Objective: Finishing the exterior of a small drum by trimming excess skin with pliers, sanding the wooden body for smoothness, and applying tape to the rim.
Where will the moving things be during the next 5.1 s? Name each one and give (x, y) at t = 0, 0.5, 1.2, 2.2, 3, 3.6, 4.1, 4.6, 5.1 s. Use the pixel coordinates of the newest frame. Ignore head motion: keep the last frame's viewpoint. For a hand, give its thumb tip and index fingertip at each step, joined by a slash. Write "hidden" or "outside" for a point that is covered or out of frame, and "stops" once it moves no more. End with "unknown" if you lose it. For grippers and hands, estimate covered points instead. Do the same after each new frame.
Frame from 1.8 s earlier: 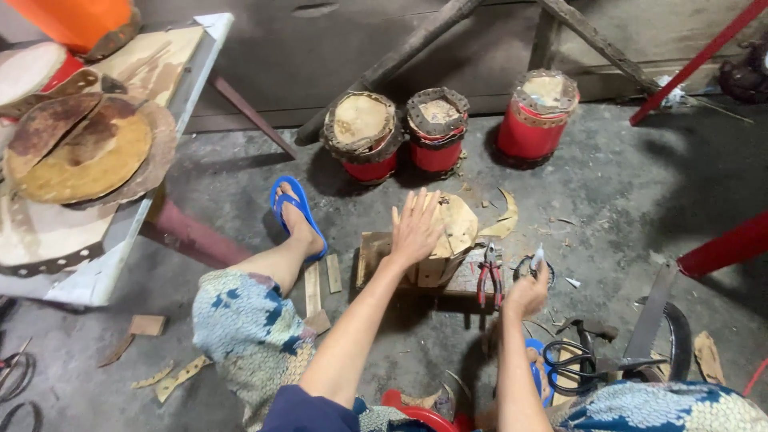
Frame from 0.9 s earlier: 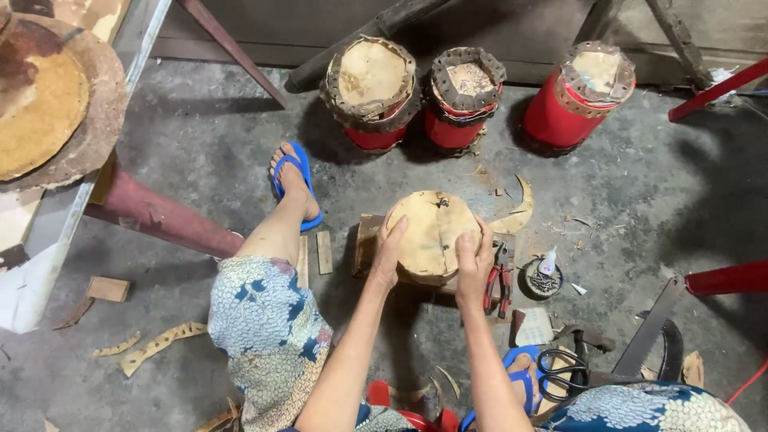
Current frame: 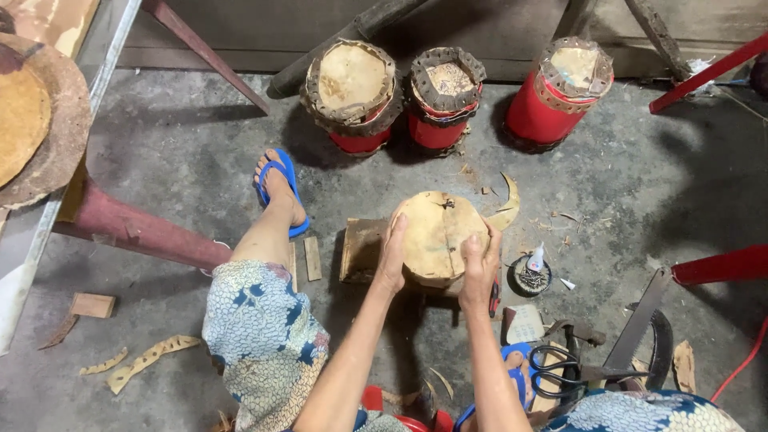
unpainted wooden drum body: (438, 241) (456, 240) (441, 270) stops
round tan drum skin with a slit: (17, 114) (17, 114) outside (445, 212) (465, 225) (463, 233) (468, 190) (446, 217) (447, 219)
left hand: (402, 212)/(406, 199) (381, 192)/(364, 165) outside (373, 200)/(382, 188) (434, 271)/(437, 248) (427, 251)/(428, 218) (429, 211)/(414, 166) (411, 230)/(393, 188) (409, 226)/(384, 187)
right hand: (472, 234)/(479, 217) (499, 238)/(507, 217) (530, 241)/(522, 228) (505, 271)/(497, 249) (495, 262)/(500, 247) (518, 243)/(524, 231) (518, 197)/(526, 204) (493, 218)/(500, 219) (497, 214)/(501, 219)

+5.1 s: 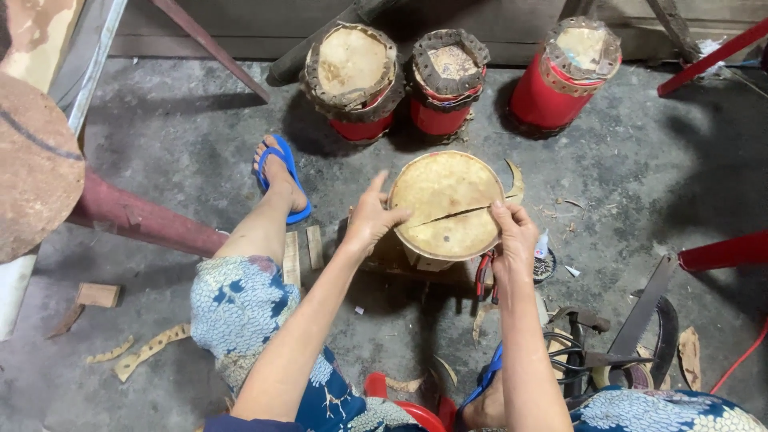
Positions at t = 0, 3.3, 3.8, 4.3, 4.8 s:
roll of clear packing tape: (626, 376) (626, 376) (692, 374) outside (516, 293)
right hand: (497, 200)/(501, 206) (595, 413)/(617, 401) (669, 424)/(678, 428) outside (483, 264)/(491, 262)

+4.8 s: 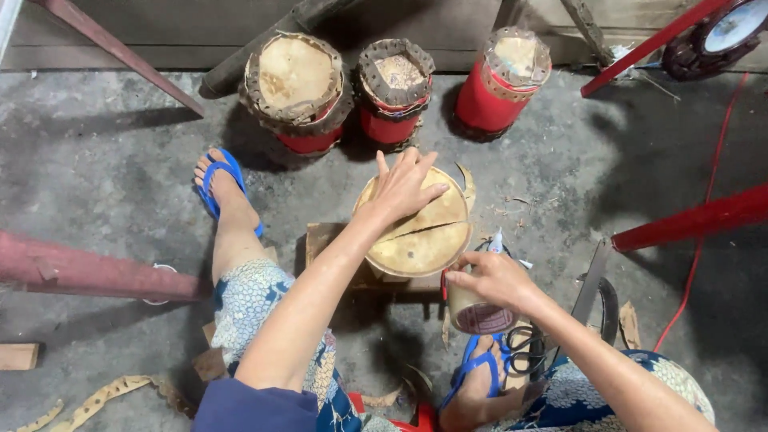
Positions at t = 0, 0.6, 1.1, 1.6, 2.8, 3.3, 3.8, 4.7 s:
roll of clear packing tape: (481, 302) (474, 288) (493, 278) (521, 257) (520, 242) (526, 240) (514, 238) (524, 241)
left hand: (443, 188)/(432, 156) (449, 197)/(430, 162) (447, 194)/(430, 162) (498, 182)/(495, 168) (481, 241)/(487, 237) (484, 253)/(486, 249) (488, 233)/(485, 227) (435, 231)/(433, 229)
right hand: (448, 276)/(455, 273) (447, 254)/(456, 264) (470, 244)/(478, 263) (536, 207)/(524, 233) (491, 276)/(516, 271) (496, 259)/(530, 259) (509, 292)/(522, 220) (547, 247)/(540, 211)

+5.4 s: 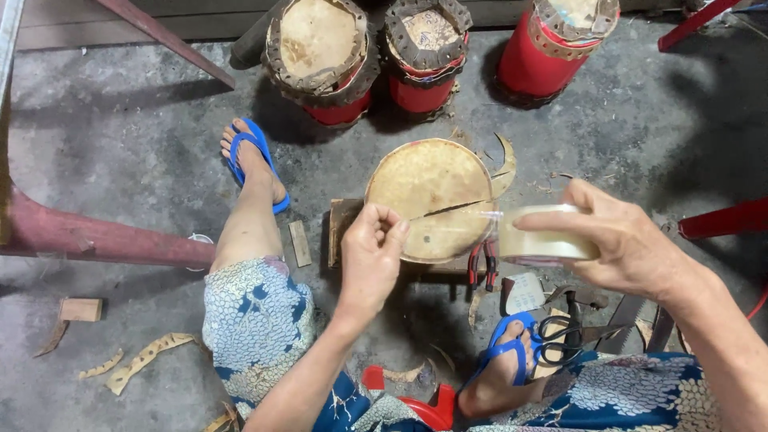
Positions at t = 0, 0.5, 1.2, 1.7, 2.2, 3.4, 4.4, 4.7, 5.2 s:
roll of clear packing tape: (547, 235) (490, 211) (471, 208) (483, 198) (494, 189) (524, 187) (519, 184) (521, 185) (527, 185)
left hand: (404, 228)/(400, 230) (396, 222)/(393, 223) (401, 222)/(389, 218) (425, 224)/(441, 199) (454, 244)/(446, 198) (455, 245)/(455, 202) (475, 258)/(472, 171) (481, 248)/(469, 178) (479, 246)/(475, 186)
right hand: (566, 256)/(522, 224) (507, 210)/(474, 199) (480, 189)/(459, 199) (477, 196)/(461, 195) (522, 209)/(489, 155) (552, 184)/(533, 155) (559, 184)/(529, 153) (556, 184)/(532, 154) (541, 203)/(529, 136)

